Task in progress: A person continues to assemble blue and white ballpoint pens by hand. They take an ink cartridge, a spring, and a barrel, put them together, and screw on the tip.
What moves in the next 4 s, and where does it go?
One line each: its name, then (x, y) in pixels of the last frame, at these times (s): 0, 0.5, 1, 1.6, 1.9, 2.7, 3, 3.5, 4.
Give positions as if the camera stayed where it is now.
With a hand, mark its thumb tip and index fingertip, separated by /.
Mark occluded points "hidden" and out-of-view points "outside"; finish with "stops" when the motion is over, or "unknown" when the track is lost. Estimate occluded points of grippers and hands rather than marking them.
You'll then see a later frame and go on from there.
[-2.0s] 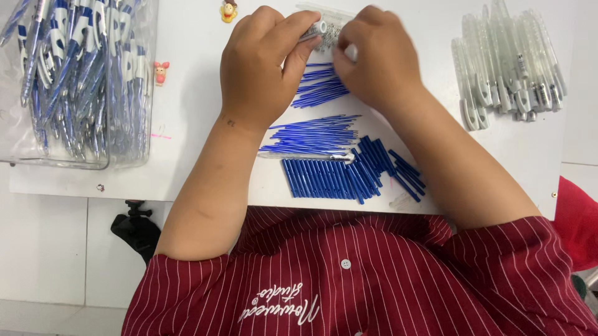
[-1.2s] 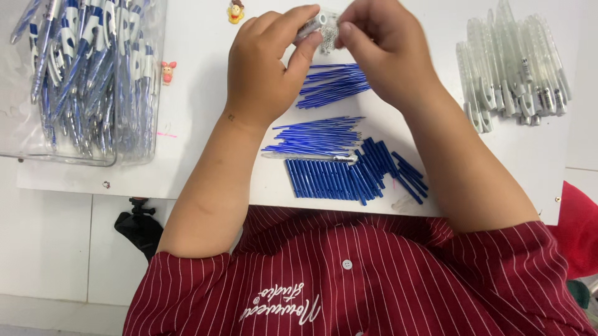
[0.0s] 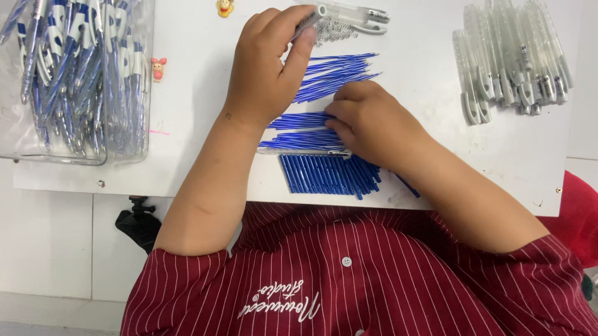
clear pen barrel with white clip: (309, 21) (308, 21) (347, 67) (335, 57) (338, 64) (347, 72) (351, 76) (346, 75) (351, 80)
thin blue ink cartridge: hidden (321, 120) (456, 38) hidden hidden hidden hidden hidden hidden
dark blue pen plunger tube: (404, 158) (404, 158) (404, 158) hidden hidden (404, 57) (386, 69) (376, 70) (378, 75)
left hand: (309, 31)/(314, 10) (308, 33)/(310, 11) (349, 79)/(355, 58) (339, 67)/(339, 45) (342, 73)/(343, 54) (349, 87)/(358, 61) (353, 91)/(361, 64) (349, 86)/(354, 60) (350, 88)/(350, 64)
right hand: (329, 122)/(326, 113) (339, 113)/(337, 109) (406, 54)/(409, 50) (395, 152)/(397, 146) (399, 136)/(398, 140) (425, 48)/(432, 41) (392, 68)/(394, 61) (381, 69)/(382, 67) (383, 74)/(380, 76)

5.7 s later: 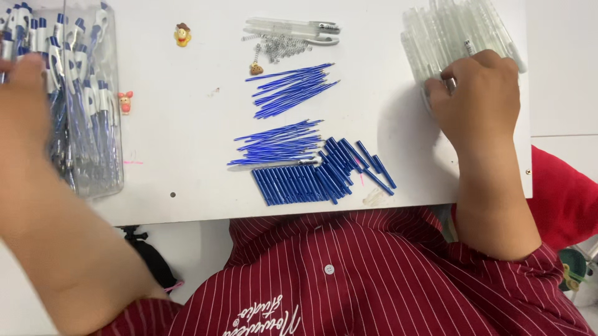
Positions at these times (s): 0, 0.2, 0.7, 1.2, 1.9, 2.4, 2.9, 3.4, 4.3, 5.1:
clear pen barrel with white clip: (450, 84) (450, 86) (346, 58) (211, 22) (259, 30) (273, 49) (260, 32) (231, 25) (279, 49) (287, 58)
thin blue ink cartridge: hidden hidden hidden hidden hidden hidden (284, 71) (308, 40) hidden hidden
dark blue pen plunger tube: hidden hidden hidden (361, 155) (361, 155) (361, 155) (361, 155) (361, 155) (361, 155) (355, 69)
small metal spring: hidden hidden hidden hidden (286, 15) (293, 39) hidden hidden hidden hidden
right hand: (436, 80)/(446, 79) (435, 72)/(439, 76) (331, 38)/(328, 36) (261, 53)/(261, 57) (296, 12)/(293, 24) (297, 31)/(296, 22) (301, 64)/(297, 60) (328, 38)/(322, 40) (334, 92)/(338, 91) (366, 47)/(367, 45)

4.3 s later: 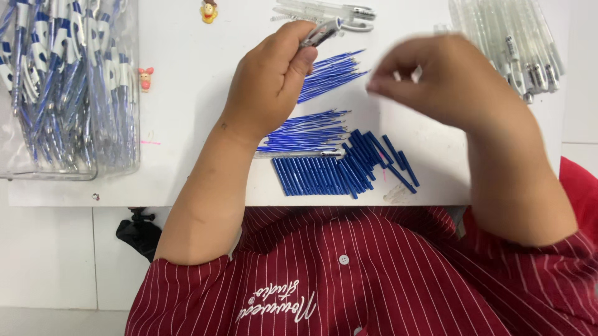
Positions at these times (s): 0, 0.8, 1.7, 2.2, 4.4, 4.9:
clear pen barrel with white clip: (320, 35) (326, 45) (337, 70) (345, 66) hidden hidden
clear pen barrel with white clip: (453, 62) (453, 62) (453, 62) (453, 62) (453, 62) (425, 69)
dark blue pen plunger tube: (393, 152) (404, 61) (385, 43) (375, 46) hidden hidden
left hand: (310, 50)/(318, 36) (321, 60)/(326, 45) (334, 87)/(335, 91) (338, 91)/(339, 99) unknown
right hand: (369, 85)/(373, 84) (413, 38)/(414, 36) (402, 28)/(392, 31) (381, 46)/(375, 32) (441, 75)/(459, 68) (414, 69)/(426, 77)

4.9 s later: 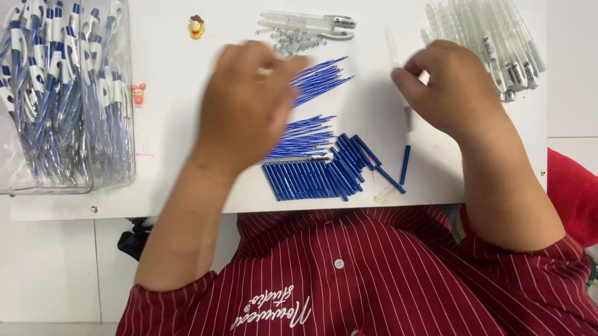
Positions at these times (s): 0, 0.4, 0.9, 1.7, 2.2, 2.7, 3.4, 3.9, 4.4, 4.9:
clear pen barrel with white clip: (399, 75) (296, 77) (212, 12) (305, 79) (293, 68) (288, 65) (289, 64) (266, 43) (280, 55) (296, 69)
thin blue ink cartridge: hidden hidden hidden hidden hidden hidden hidden hidden (356, 31) (327, 27)
small metal spring: hidden hidden hidden (329, 45) (310, 47) hidden hidden hidden hidden hidden
left hand: (285, 81)/(304, 63) (307, 80)/(309, 67) (213, 19)/outside (314, 91)/(330, 80) (300, 81)/(318, 73) (295, 78)/(310, 68) (295, 80)/(309, 62) (270, 57)/(282, 41) (284, 70)/(301, 51) (298, 84)/(314, 64)
right hand: (397, 74)/(409, 81) (315, 44)/(319, 69) (269, 28)/(278, 35) (332, 40)/(331, 36) (322, 50)/(311, 39) (331, 47)/(295, 46) (327, 44)/(314, 41) (328, 84)/(315, 83) (370, 6)/outside (323, 34)/(318, 20)

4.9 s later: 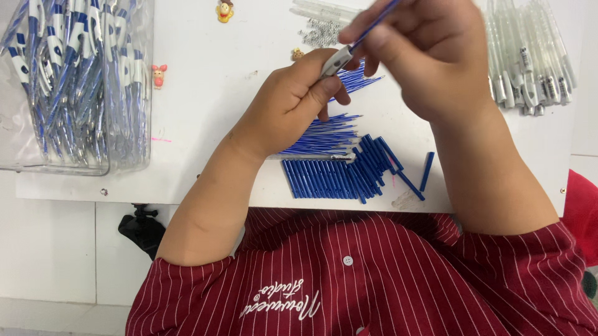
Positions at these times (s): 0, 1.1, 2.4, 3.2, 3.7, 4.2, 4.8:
clear pen barrel with white clip: (335, 63) (332, 55) (350, 89) (344, 94) (346, 99) (312, 81) hidden
dark blue pen plunger tube: (427, 172) (429, 169) (398, 67) (376, 81) hidden hidden hidden
left hand: (336, 79)/(354, 60) (334, 71)/(344, 55) (349, 107)/(333, 107) (337, 108)/(337, 111) (340, 112)/(333, 115) (310, 92)/(320, 81) unknown
right hand: (370, 29)/(366, 14) (420, 148)/(434, 166) (414, 53)/(410, 63) (382, 74)/(379, 86) (381, 81)/(377, 99) (412, 63)/(406, 64) (505, 72)/(509, 67)

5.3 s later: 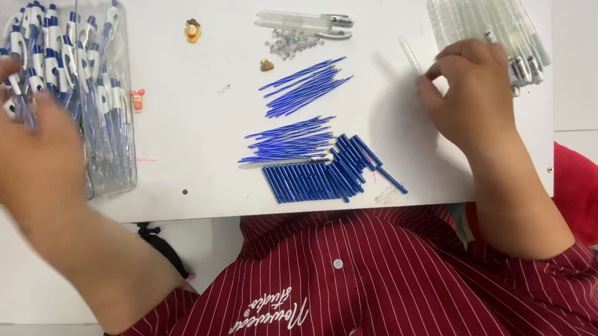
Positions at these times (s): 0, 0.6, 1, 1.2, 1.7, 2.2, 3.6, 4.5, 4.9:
clear pen barrel with white clip: (420, 70) (317, 98) (196, 26) (219, 32) (245, 34) (251, 36) (275, 53) (260, 38) (292, 63)
thin blue ink cartridge: hidden hidden hidden hidden hidden hidden (297, 85) (334, 21) (347, 21)
left hand: (37, 98)/(16, 64) (311, 96)/(318, 79) (205, 34)/(202, 11) (228, 38)/(231, 28) (249, 47)/(250, 42) (255, 51)/(262, 41) (267, 62)/(275, 57) (249, 53)/(263, 47) (281, 71)/(295, 66)
right hand: (422, 79)/(429, 81) (336, 73)/(328, 83) (278, 58)/(290, 53) (286, 50)/(298, 54) (293, 56)/(301, 46) (299, 32)/(305, 27) (317, 68)/(319, 69) (348, 27)/(343, 27) (341, 28)/(343, 26)

